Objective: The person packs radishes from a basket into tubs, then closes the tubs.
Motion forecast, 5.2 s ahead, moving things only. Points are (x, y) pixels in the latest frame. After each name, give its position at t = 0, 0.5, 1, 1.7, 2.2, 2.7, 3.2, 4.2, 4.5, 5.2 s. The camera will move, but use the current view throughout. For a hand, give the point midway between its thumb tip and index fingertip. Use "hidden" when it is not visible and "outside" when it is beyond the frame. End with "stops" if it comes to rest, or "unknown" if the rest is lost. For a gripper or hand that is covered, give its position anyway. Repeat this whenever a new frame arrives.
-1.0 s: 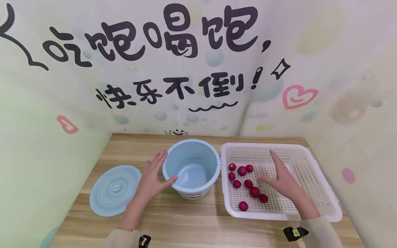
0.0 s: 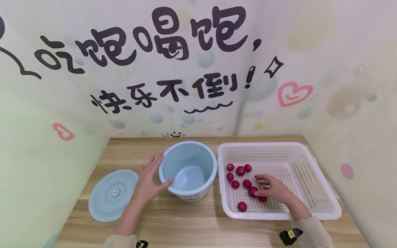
red radish: (252, 192) (252, 192) (253, 190) (252, 190) (252, 185) (252, 179) (245, 169) (224, 163) (220, 162) (215, 160)
right hand: (252, 185) (253, 189) (253, 189) (252, 191) (250, 185) (252, 179) (245, 170) (225, 161) (222, 160) (217, 158)

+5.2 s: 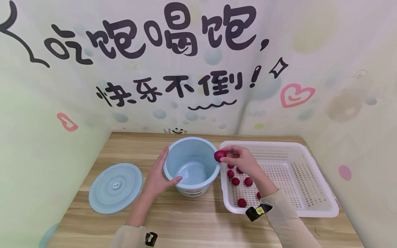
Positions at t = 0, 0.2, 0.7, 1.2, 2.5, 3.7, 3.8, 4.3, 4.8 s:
red radish: (220, 156) (219, 156) (217, 156) (203, 179) stops
right hand: (220, 155) (219, 154) (217, 155) (218, 154) (228, 155) (234, 155) (235, 155) (239, 154) (239, 154)

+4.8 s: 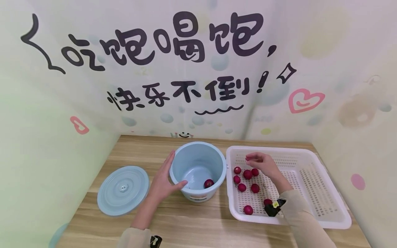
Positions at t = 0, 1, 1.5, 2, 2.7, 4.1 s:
right hand: (246, 159) (247, 164) (245, 167) (244, 173) (244, 175) (245, 172)

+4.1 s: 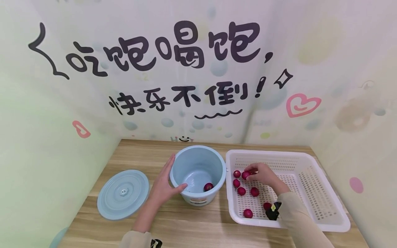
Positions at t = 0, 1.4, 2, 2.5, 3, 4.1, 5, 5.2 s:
red radish: (246, 175) (245, 163) (241, 161) (238, 160) (235, 159) (228, 160) (222, 163) (193, 181)
right hand: (244, 175) (244, 163) (240, 161) (237, 159) (233, 159) (226, 160) (221, 161) (221, 161)

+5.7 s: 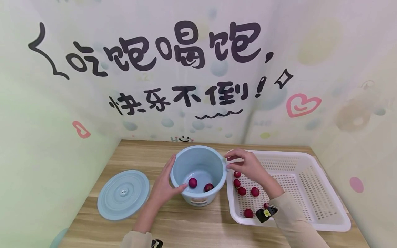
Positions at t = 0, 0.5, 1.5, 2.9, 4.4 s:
right hand: (225, 162) (229, 161) (236, 165) (253, 165) (252, 177)

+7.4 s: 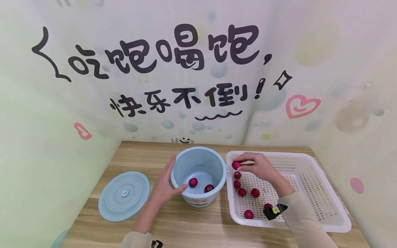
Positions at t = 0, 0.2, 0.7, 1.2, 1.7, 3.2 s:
red radish: (236, 165) (233, 165) (228, 163) (223, 163) (187, 188) (187, 188)
right hand: (234, 165) (232, 164) (226, 163) (221, 162) (223, 164) (239, 172)

